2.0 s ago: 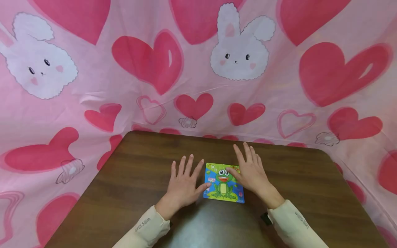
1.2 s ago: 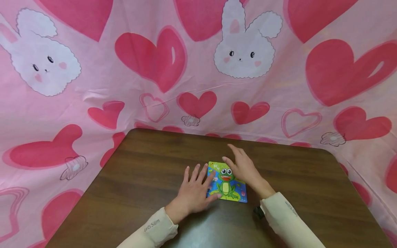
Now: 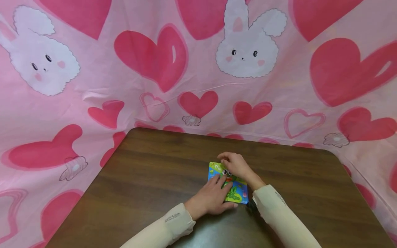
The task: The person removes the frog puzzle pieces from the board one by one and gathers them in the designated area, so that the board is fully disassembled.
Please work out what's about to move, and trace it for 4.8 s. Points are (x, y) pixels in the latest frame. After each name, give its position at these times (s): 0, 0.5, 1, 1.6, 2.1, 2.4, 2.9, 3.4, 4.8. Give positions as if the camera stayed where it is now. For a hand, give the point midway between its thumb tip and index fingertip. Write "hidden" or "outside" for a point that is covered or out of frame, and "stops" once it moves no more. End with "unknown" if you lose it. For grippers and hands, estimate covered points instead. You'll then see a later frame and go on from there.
green and blue corner puzzle piece: (216, 169) (216, 169) (215, 169) (214, 169) (214, 169) (214, 168) (214, 168) (215, 168) (230, 159)
right hand: (219, 160) (217, 161) (215, 162) (214, 163) (215, 163) (214, 163) (213, 163) (214, 164) (228, 155)

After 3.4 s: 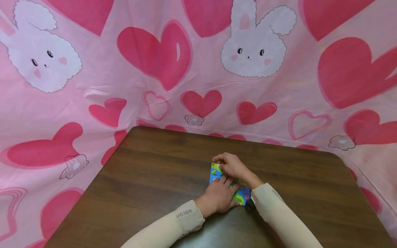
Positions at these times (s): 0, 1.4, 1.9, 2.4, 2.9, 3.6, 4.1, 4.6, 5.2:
green and blue corner puzzle piece: (218, 169) (233, 160) (248, 161) (257, 166) (264, 170) (270, 174) stops
right hand: (216, 165) (231, 156) (246, 156) (256, 160) (264, 164) (271, 170) (269, 171) (272, 172) (273, 171)

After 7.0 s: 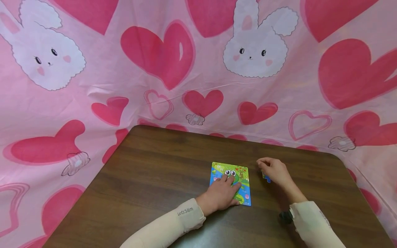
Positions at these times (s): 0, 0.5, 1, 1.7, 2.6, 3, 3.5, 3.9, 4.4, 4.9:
puzzle piece with frog eyes: (230, 172) (230, 172) (230, 172) (230, 172) (230, 172) (230, 172) (230, 173) (230, 171) (230, 172) (234, 165)
right hand: (259, 163) (244, 162) (238, 162) (229, 162) (226, 164) (225, 164) (225, 164) (227, 164) (227, 169) (231, 160)

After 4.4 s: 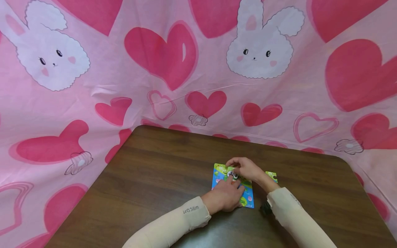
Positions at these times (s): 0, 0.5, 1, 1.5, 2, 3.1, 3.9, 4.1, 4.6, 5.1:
puzzle piece with frog eyes: (233, 174) (236, 167) (245, 165) (258, 166) (275, 170) (291, 180) (288, 180) stops
right hand: (230, 170) (234, 162) (243, 159) (257, 159) (273, 164) (289, 174) (289, 177) (289, 177) (296, 175) (293, 172)

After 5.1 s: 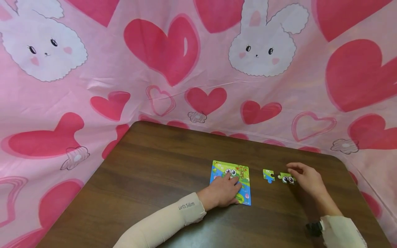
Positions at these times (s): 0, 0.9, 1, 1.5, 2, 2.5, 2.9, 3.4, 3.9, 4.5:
right hand: (290, 169) (263, 165) (260, 164) (247, 166) (243, 166) (240, 167) (241, 169) (240, 170) (239, 169) (247, 164)

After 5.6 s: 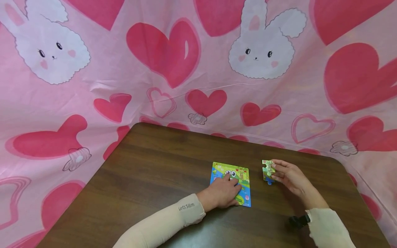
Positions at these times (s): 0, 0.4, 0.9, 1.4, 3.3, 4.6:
green and brown corner puzzle piece: (269, 168) (285, 170) (299, 175) (307, 178) (308, 184) (308, 186)
right hand: (274, 164) (291, 167) (305, 173) (313, 176) (314, 183) (313, 177)

